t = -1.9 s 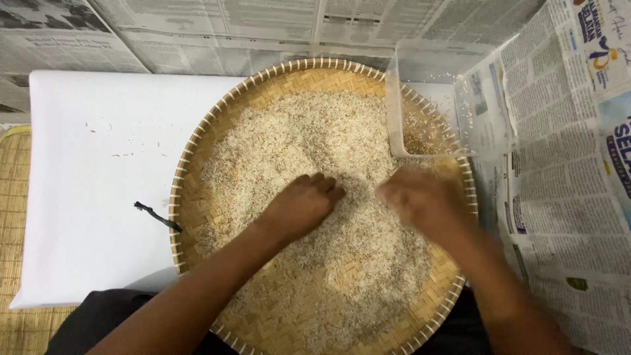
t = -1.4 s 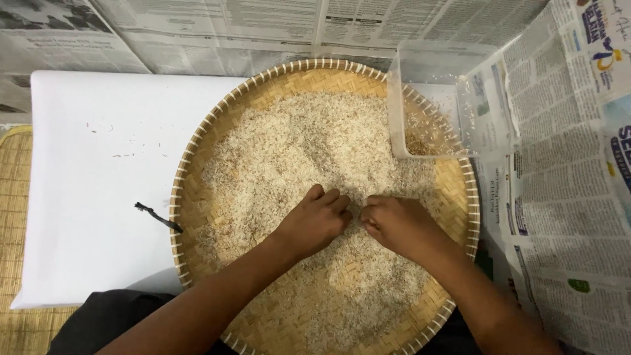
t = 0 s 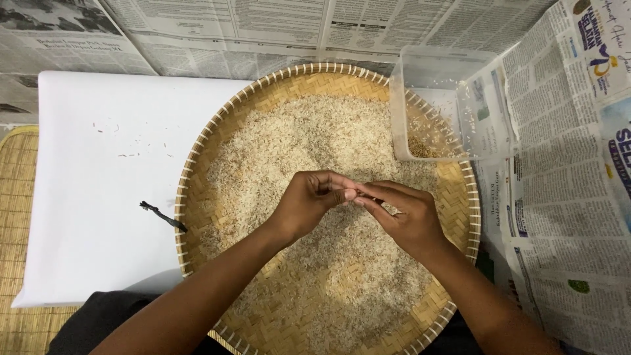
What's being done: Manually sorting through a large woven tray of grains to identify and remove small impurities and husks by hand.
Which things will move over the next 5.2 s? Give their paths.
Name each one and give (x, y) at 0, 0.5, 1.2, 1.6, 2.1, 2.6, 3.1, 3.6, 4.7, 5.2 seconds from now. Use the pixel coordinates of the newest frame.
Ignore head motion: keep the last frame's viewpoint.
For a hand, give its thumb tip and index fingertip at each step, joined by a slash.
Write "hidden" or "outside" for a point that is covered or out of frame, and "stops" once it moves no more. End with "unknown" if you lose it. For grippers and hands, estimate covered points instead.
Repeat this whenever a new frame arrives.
left hand: (354, 195)/(355, 186) (354, 191)/(349, 183) (332, 227)/(340, 221) (340, 232)/(337, 234) (341, 231)/(339, 231) (336, 231)/(339, 231) (353, 204)/(357, 207) (353, 192)/(358, 194) (339, 172)/(348, 177) (338, 180)/(337, 171)
right hand: (366, 200)/(362, 187) (362, 194)/(361, 189) (446, 141)/(455, 144) (402, 185)/(400, 190) (368, 235)/(369, 234) (380, 215)/(366, 212) (442, 150)/(441, 137) (368, 196)/(363, 193) (383, 187)/(379, 175) (368, 223)/(365, 222)

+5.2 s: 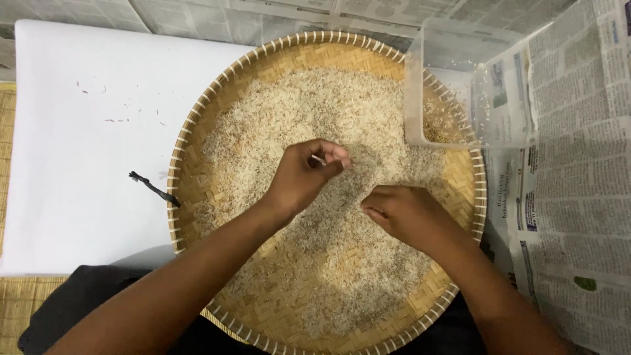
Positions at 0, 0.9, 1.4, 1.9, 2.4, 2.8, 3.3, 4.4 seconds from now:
left hand: (346, 166)/(345, 156) (343, 162)/(344, 155) (340, 158)/(344, 152) (342, 172)/(350, 168) (300, 198)/(304, 190) (302, 203)/(301, 195) (304, 205)/(302, 198) (295, 208)/(297, 204)
right hand: (373, 212)/(370, 211) (360, 218)/(351, 212) (456, 126)/(445, 121) (466, 156)/(457, 164) (367, 229)/(369, 231) (366, 216)/(367, 217) (363, 220)/(364, 221) (380, 228)/(370, 230)

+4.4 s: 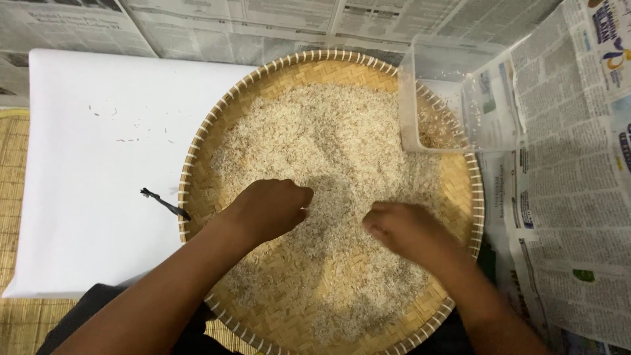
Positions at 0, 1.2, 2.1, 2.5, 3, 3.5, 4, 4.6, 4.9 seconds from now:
right hand: (379, 227)/(370, 229) (463, 147)/(463, 141) (444, 138)/(445, 131) (407, 199)/(400, 204) (367, 227)/(368, 227) (396, 196)/(381, 190) (451, 134)/(445, 132) (428, 178)/(421, 174) (413, 192)/(408, 194)

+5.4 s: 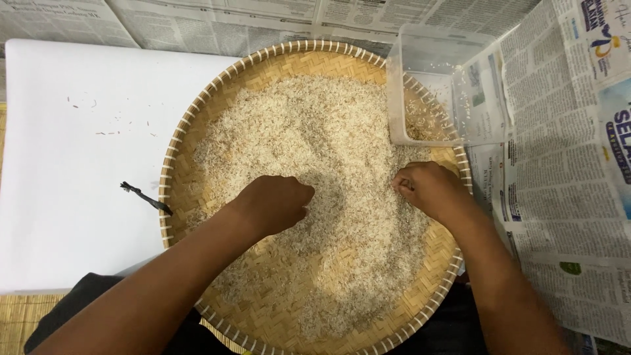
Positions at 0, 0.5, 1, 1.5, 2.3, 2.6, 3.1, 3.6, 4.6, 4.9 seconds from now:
left hand: (297, 211)/(295, 206) (298, 209)/(299, 203) (297, 210)/(297, 202) (297, 210)/(295, 207) (294, 212)/(294, 207) (295, 209)/(299, 206) (288, 209)/(289, 210) (288, 204)/(292, 201) (408, 123)/(396, 121) (313, 165)/(299, 168)
right hand: (406, 188)/(404, 192) (441, 132)/(437, 131) (411, 176)/(404, 170) (402, 170)/(397, 162) (428, 148)/(424, 142) (439, 128)/(439, 124) (432, 186)/(427, 182) (426, 187)/(421, 190) (443, 130)/(444, 127) (406, 158)/(398, 150)

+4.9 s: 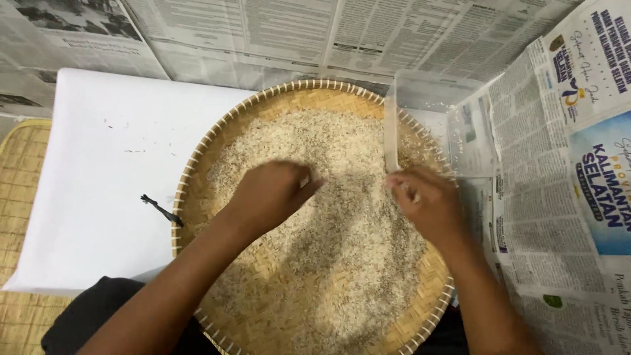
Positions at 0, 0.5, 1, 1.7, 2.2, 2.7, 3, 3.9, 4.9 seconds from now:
left hand: (313, 186)/(301, 188) (278, 219)/(281, 222) (282, 225)/(286, 230) (322, 219)/(320, 218) (285, 186)/(288, 184) (282, 194)/(288, 195) (280, 189)/(286, 186) (282, 191)/(289, 193) (324, 202)/(322, 204)
right hand: (399, 185)/(391, 177) (355, 228)/(353, 227) (352, 230)/(351, 229) (343, 221)/(334, 208) (429, 154)/(427, 151) (440, 159)/(441, 148) (438, 159)/(438, 148) (433, 155)/(429, 151) (344, 207)/(335, 201)

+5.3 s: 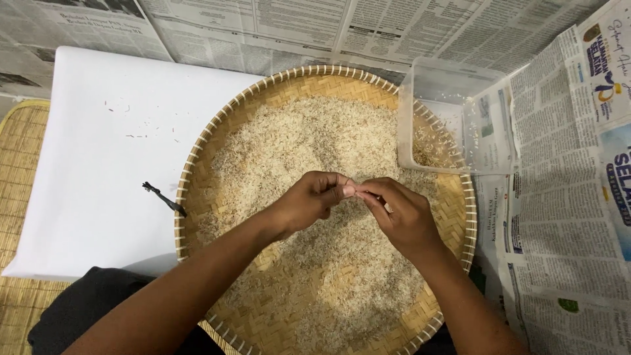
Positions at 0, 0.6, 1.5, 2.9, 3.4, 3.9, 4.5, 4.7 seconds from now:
left hand: (348, 192)/(354, 198) (347, 187)/(356, 194) (292, 186)/(296, 189) (294, 186)/(300, 184) (324, 172)/(327, 173) (334, 179)/(336, 177) (364, 180)/(363, 183) (367, 182)/(362, 185)
right hand: (365, 193)/(361, 186) (365, 190)/(362, 184) (400, 166)/(398, 162) (447, 156)/(442, 153) (449, 161)/(450, 152) (449, 159)/(446, 155) (382, 188)/(378, 176) (377, 190)/(375, 180)

